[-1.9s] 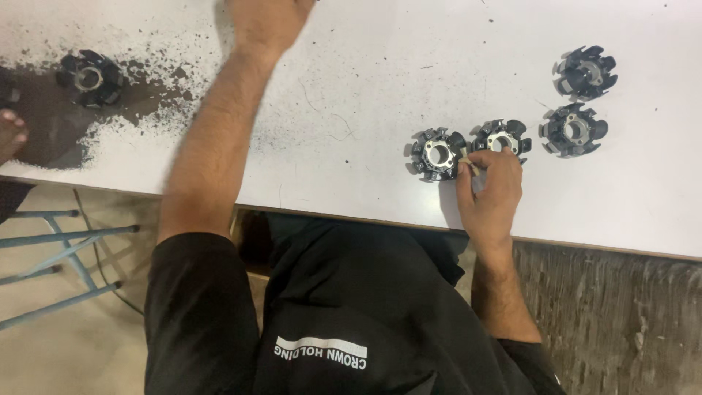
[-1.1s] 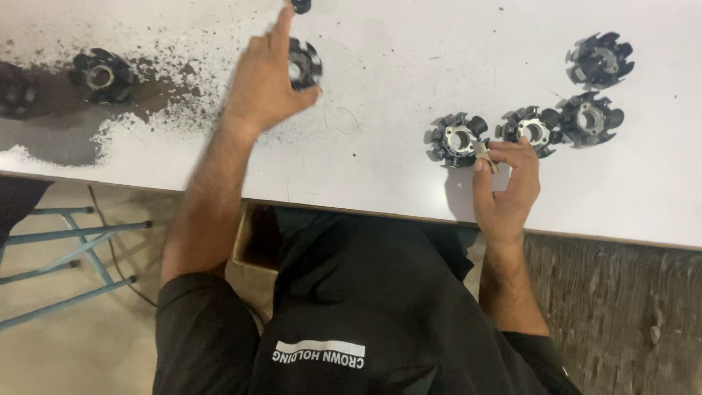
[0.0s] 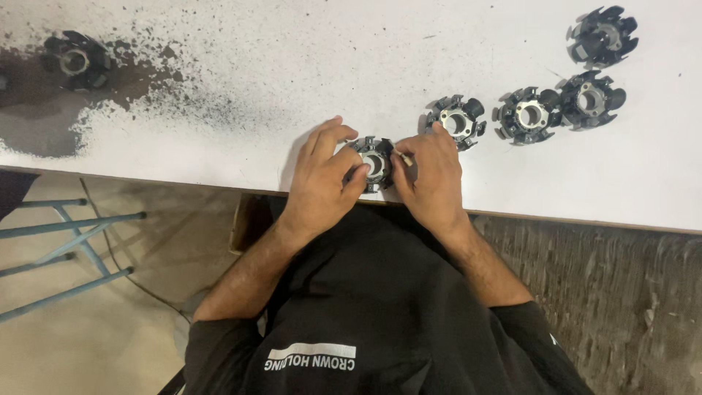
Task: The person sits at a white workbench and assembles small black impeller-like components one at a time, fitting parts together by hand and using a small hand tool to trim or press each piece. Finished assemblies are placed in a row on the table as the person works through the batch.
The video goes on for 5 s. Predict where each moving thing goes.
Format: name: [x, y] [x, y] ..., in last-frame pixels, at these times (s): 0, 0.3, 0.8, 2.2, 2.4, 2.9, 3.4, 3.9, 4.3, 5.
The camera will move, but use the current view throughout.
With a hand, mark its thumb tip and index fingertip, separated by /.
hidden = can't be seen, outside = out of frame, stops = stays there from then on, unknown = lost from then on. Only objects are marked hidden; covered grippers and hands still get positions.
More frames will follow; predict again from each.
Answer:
small blade with taped handle: [404, 158] [396, 162] [396, 179] [395, 179] [395, 178] [393, 177] [392, 176] [385, 173] [395, 172] [393, 170]
left hand: [365, 171]/[357, 169] [341, 187]/[333, 179] [369, 172]/[365, 158] [365, 169]/[361, 161] [368, 170]/[364, 160] [372, 174]/[366, 167] [367, 167]/[359, 167] [366, 165]/[363, 162] [362, 164]/[345, 158] [364, 168]/[359, 150]
right hand: [395, 157]/[400, 149] [390, 162]/[397, 154] [391, 180]/[394, 170] [391, 178]/[393, 170] [391, 178]/[393, 169] [388, 177]/[390, 169] [389, 177]/[392, 171] [387, 177]/[385, 170] [394, 175]/[398, 168] [387, 171]/[392, 164]

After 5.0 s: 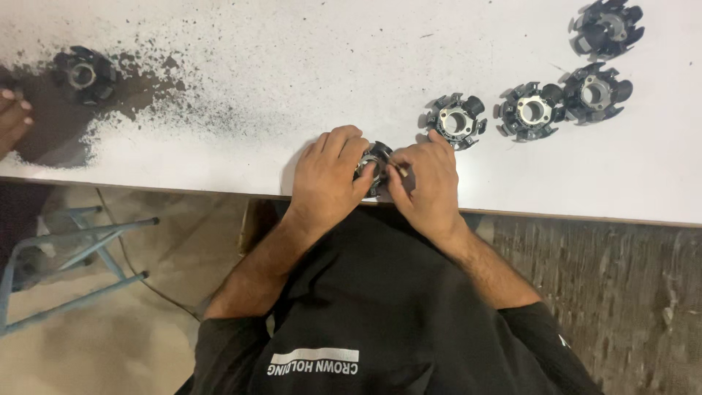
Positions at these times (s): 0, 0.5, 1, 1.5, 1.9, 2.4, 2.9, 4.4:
small blade with taped handle: [398, 168] [395, 172] [389, 177] [389, 176] [387, 180] [390, 179] [403, 172] [437, 151]
black impeller-like ring with metal hub: [372, 169] [369, 170] [366, 172] [366, 173] [369, 174] [373, 174] [381, 169] [418, 152]
left hand: [369, 167]/[364, 149] [354, 165]/[355, 158] [360, 136]/[356, 133] [351, 169]/[352, 161] [355, 164]/[356, 154] [358, 170]/[358, 161] [371, 168]/[368, 153] [274, 91]/[229, 65]
right hand: [392, 168]/[397, 161] [390, 171]/[392, 165] [381, 179]/[387, 171] [382, 178]/[389, 169] [382, 184]/[385, 174] [384, 181]/[387, 172] [395, 170]/[398, 163] [428, 151]/[435, 145]

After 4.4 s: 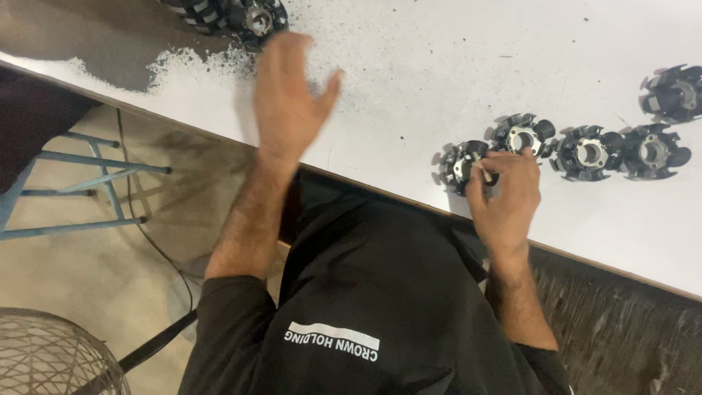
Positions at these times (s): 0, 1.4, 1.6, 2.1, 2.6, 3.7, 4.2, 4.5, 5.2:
small blade with taped handle: [484, 171] [470, 195] [462, 199] [454, 199] [455, 196] [461, 196] [463, 188] [462, 185] [457, 183]
black impeller-like ring with metal hub: [522, 139] [572, 115] stops
black impeller-like ring with metal hub: [467, 167] [547, 167] stops
black impeller-like ring with metal hub: [259, 20] [490, 177] [478, 177] [477, 176] [472, 177] [460, 178] [464, 178] [480, 183] [478, 187]
left hand: [344, 71]/[312, 34] [441, 186]/[450, 166] [433, 188]/[434, 171] [431, 183]/[433, 174] [436, 180]/[431, 177] [434, 173]/[428, 171] [434, 180]/[430, 164] [429, 181]/[430, 162] [421, 184]/[429, 173]
right hand: [475, 169]/[485, 164] [462, 192]/[475, 187] [456, 197]/[468, 191] [449, 196]/[457, 190] [450, 193]/[459, 190] [456, 193]/[463, 188] [458, 185]/[468, 178] [454, 183]/[460, 176] [450, 181]/[457, 173]

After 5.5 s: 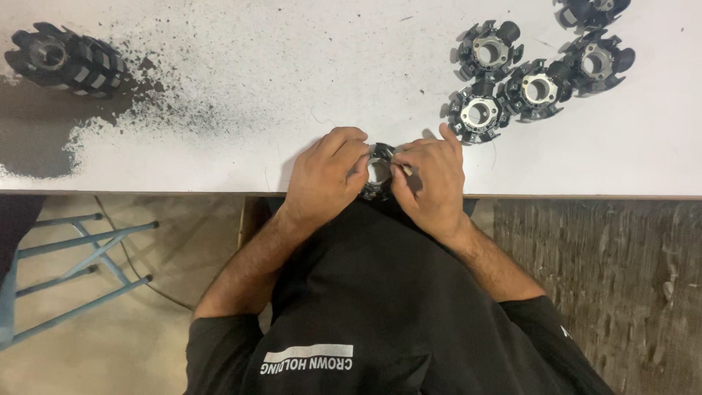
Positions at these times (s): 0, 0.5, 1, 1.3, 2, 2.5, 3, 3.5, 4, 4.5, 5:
small blade with taped handle: [401, 166] [397, 168] [396, 168] [398, 172] [393, 180] [393, 179] [392, 171] [416, 130] [386, 122] stops
black impeller-like ring with metal hub: [488, 52] [488, 52] [488, 52] [488, 52] [488, 52] [488, 52] [488, 52] [488, 52] [488, 52] [488, 52] [488, 66]
black impeller-like ring with metal hub: [537, 90] [537, 90] [537, 90] [537, 90] [537, 90] [537, 90] [537, 90] [537, 90] [537, 90] [537, 90] [553, 106]
black impeller-like ring with metal hub: [478, 113] [478, 113] [478, 113] [478, 113] [478, 113] [478, 113] [478, 113] [478, 113] [478, 113] [476, 112] [485, 53]
black impeller-like ring with metal hub: [377, 171] [372, 173] [372, 173] [375, 175] [377, 176] [377, 176] [379, 171] [386, 167] [387, 169] [559, 82] [561, 100]
left hand: [364, 160]/[364, 147] [363, 141]/[361, 137] [360, 170]/[361, 163] [365, 165]/[364, 153] [365, 167]/[363, 158] [357, 170]/[359, 164] [359, 165]/[357, 159] [398, 207]/[376, 133] [346, 186]/[313, 116] [476, 155]/[473, 119] [484, 109]/[479, 75]
right hand: [395, 165]/[400, 157] [389, 167]/[393, 158] [388, 168]/[392, 159] [391, 172]/[395, 165] [387, 181]/[391, 175] [387, 183]/[390, 174] [387, 173]/[388, 166] [421, 142]/[431, 131] [380, 202]/[389, 182] [515, 130]/[550, 98] [512, 134]/[537, 115]

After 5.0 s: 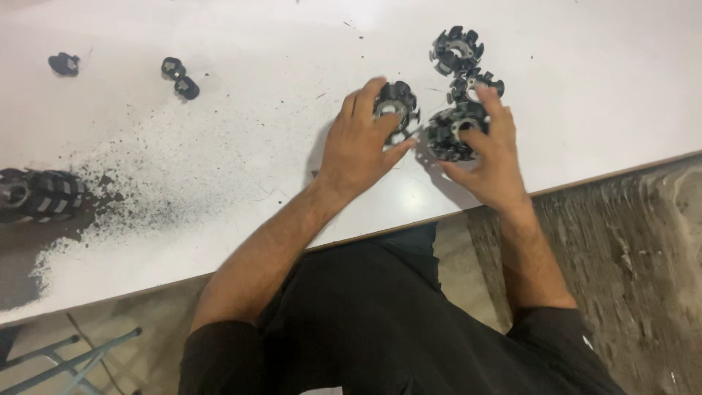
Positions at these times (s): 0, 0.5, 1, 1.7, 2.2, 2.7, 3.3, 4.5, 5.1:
small blade with taped handle: [328, 180] [328, 180] [328, 180] [328, 180] [328, 180] [328, 180] [342, 186] [299, 203] [363, 179]
black impeller-like ring with metal hub: [395, 118] [403, 70] hidden hidden hidden hidden hidden hidden hidden
black impeller-like ring with metal hub: [452, 137] [483, 87] [525, 102] hidden hidden hidden hidden hidden hidden
black impeller-like ring with metal hub: [478, 89] [472, 93] [511, 106] hidden hidden hidden hidden hidden hidden
black impeller-like ring with metal hub: [391, 109] [405, 57] [481, 39] [456, 147] [481, 108] hidden hidden hidden hidden
black impeller-like ring with metal hub: [466, 128] [497, 81] [546, 101] [508, 121] [540, 96] hidden hidden hidden hidden
stack of black impeller-like rings: [46, 195] [46, 195] [46, 195] [46, 195] [46, 195] [46, 195] [46, 195] [82, 196] [151, 193]
black impeller-like ring with metal hub: [13, 194] [13, 194] [13, 194] [13, 194] [13, 194] [13, 194] [13, 194] [52, 195] [146, 187]
left hand: [407, 150]/[394, 125] [430, 94]/[413, 59] [488, 79]/[482, 37] [438, 196]/[442, 134] [365, 200]/[342, 140] [234, 226]/[201, 198] [343, 189]/[338, 169] outside [191, 206]/[104, 155]
right hand: [439, 164]/[453, 144] [463, 116]/[482, 91] [503, 127]/[529, 114] [471, 169]/[506, 131] [457, 150]/[481, 107] unknown

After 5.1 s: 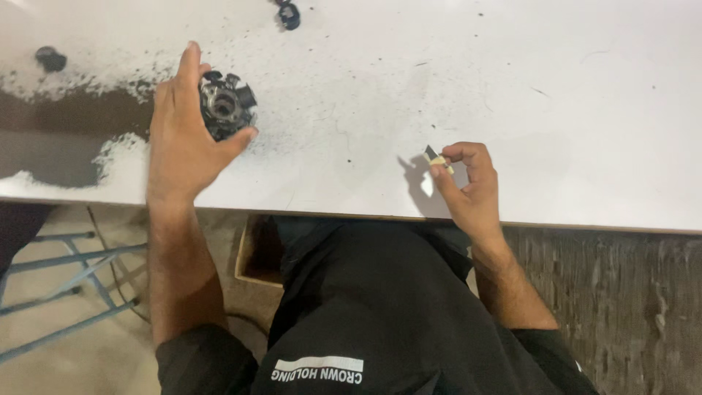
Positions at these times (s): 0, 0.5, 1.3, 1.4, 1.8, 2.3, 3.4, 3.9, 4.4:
small blade with taped handle: [439, 160] [432, 176] [422, 195] [414, 196] [409, 195] [406, 191] [408, 191] [412, 183] [414, 192]
black impeller-like ring with metal hub: [224, 104] [381, 176] [384, 182] [384, 181] [385, 182] [386, 183] [383, 183] [381, 185] [389, 190]
left hand: [259, 137]/[198, 58] [402, 203]/[377, 141] [385, 184]/[385, 174] [385, 184]/[384, 174] [383, 184]/[383, 175] [388, 185]/[383, 179] [380, 178]/[372, 175] [379, 176]/[378, 165] [382, 180]/[379, 168]
right hand: [435, 167]/[446, 152] [427, 187]/[440, 175] [417, 195]/[427, 186] [410, 197]/[416, 187] [405, 194]/[407, 185] [403, 192]/[405, 183] [406, 192]/[407, 183] [407, 184]/[411, 177] [407, 190]/[411, 183]

